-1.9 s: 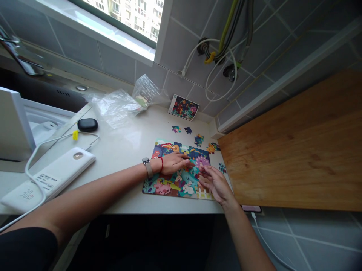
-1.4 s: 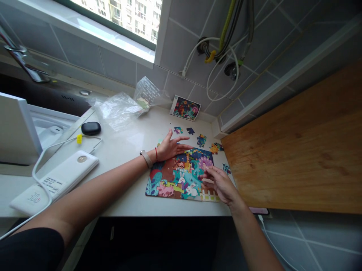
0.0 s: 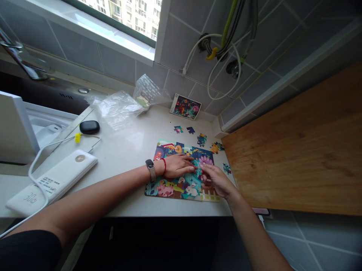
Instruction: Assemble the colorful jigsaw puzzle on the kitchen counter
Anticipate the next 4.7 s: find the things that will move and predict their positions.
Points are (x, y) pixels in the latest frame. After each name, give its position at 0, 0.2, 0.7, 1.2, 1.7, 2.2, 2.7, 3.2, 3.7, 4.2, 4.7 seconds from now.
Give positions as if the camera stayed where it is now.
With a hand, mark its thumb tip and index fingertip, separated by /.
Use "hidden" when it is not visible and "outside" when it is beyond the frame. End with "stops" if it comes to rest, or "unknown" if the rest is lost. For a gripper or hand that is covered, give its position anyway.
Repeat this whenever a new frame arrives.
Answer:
teal puzzle piece: (200, 171) (201, 172) (203, 174) (203, 177) (200, 179) (197, 180) (204, 181) (205, 181) (201, 185) stops
left hand: (195, 171)/(197, 176) (196, 171)/(197, 176) (196, 172)/(197, 175) (196, 172)/(199, 174) (196, 172)/(198, 174) (195, 171)/(197, 172) (194, 171)/(197, 172) (194, 172)/(197, 172) (194, 172)/(197, 172) (193, 154)/(195, 166) (193, 162)/(191, 162)
right hand: (199, 165)/(202, 173) (200, 165)/(204, 172) (206, 164)/(208, 170) (210, 167)/(212, 169) (198, 176)/(203, 176) (196, 183)/(200, 174) (206, 186)/(203, 177) (208, 189)/(205, 181) (197, 200)/(198, 188) (197, 199)/(197, 187) (195, 200)/(193, 184)

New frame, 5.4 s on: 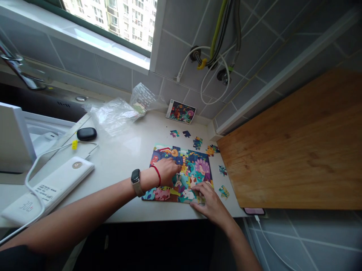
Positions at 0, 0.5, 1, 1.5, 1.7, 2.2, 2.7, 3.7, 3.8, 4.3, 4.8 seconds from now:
left hand: (170, 185)/(176, 174) (170, 184)/(176, 175) (171, 184)/(181, 179) (174, 185)/(184, 184) (174, 186)/(185, 185) (173, 186)/(185, 182) (176, 186)/(185, 187) (188, 193)/(189, 187) stops
right hand: (193, 202)/(191, 191) (194, 202)/(194, 195) (197, 204)/(198, 196) (203, 202)/(200, 193) (203, 202)/(200, 193) (187, 210)/(192, 193) (190, 204)/(195, 200) (196, 204)/(198, 199) (197, 202)/(199, 198) (198, 203)/(195, 197) (198, 203)/(195, 198)

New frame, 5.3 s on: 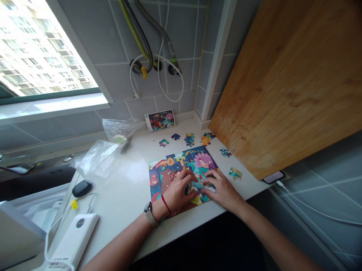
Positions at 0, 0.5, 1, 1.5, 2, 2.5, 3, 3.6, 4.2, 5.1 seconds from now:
left hand: (195, 192)/(198, 183) (196, 190)/(200, 183) (197, 191)/(202, 188) (198, 192)/(204, 187) (183, 193)/(187, 180) (183, 189)/(187, 184) (185, 190)/(188, 181) (195, 190)/(192, 183) (172, 159)/(176, 164) (163, 217)/(162, 199)
right hand: (202, 189)/(202, 185) (205, 189)/(203, 180) (208, 190)/(201, 184) (209, 189)/(202, 185) (208, 189)/(203, 184) (208, 188)/(203, 184) (209, 188)/(203, 184) (208, 188)/(203, 184) (208, 189)/(203, 183) (207, 196)/(202, 181)

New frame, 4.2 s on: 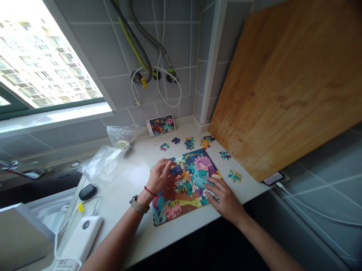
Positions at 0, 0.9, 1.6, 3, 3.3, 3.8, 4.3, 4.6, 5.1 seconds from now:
green and yellow corner puzzle piece: (235, 176) (235, 176) (235, 178) (228, 181) (224, 185) (224, 188) (224, 189) (224, 190) (226, 190)
left hand: (172, 163)/(176, 168) (165, 220)/(163, 202) (165, 224)/(161, 206) (164, 221)/(159, 202) (162, 219)/(157, 203) (222, 230)/(224, 215) (225, 211)/(224, 193) stops
right hand: (208, 192)/(203, 186) (207, 199)/(202, 184) (231, 180)/(224, 167) (224, 180)/(223, 180) (222, 185)/(222, 184) (221, 186)/(222, 186) (221, 184)/(222, 186) (221, 185)/(222, 187) (228, 195)/(224, 186)

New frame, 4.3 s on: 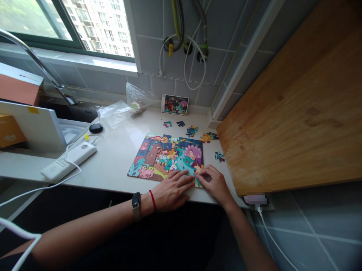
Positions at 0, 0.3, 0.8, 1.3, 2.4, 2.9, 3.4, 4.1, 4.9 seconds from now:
purple and teal edge puzzle piece: hidden hidden hidden hidden hidden (209, 137) (199, 133) (200, 170) (200, 172)
left hand: (188, 196)/(196, 183) (186, 195)/(195, 181) (187, 196)/(194, 182) (199, 170)/(204, 163) (198, 134)/(202, 131) (215, 140)/(211, 135) (205, 143)/(200, 134) (193, 175)/(197, 168) (196, 171)/(198, 172)
right hand: (198, 175)/(198, 177) (197, 176)/(197, 177) (198, 186)/(199, 178) (206, 171)/(205, 176) (207, 170)/(205, 176) (207, 170)/(205, 176) (207, 170)/(205, 176) (201, 176)/(201, 171) (205, 171)/(201, 171)

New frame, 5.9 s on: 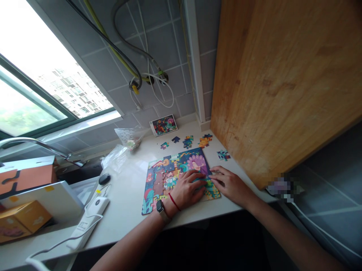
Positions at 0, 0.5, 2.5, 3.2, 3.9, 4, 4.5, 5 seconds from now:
orange and yellow puzzle piece: (204, 142) (204, 142) (204, 138) (150, 161) (146, 161) stops
orange and blue puzzle piece: hidden hidden hidden hidden (173, 159) (174, 157) (176, 152) (175, 157)
left hand: (204, 188)/(208, 184) (202, 169)/(204, 166) (208, 133)/(205, 131) (168, 166)/(166, 162) (161, 159)/(166, 156) (161, 159)/(167, 157) (150, 152)/(166, 155) (153, 153)/(167, 157)
right hand: (213, 179)/(206, 179) (213, 178)/(208, 177) (213, 177)/(208, 179) (185, 167)/(185, 164) (173, 156)/(179, 153) (174, 154)/(179, 149) (174, 151)/(183, 149) (174, 155)/(182, 155)

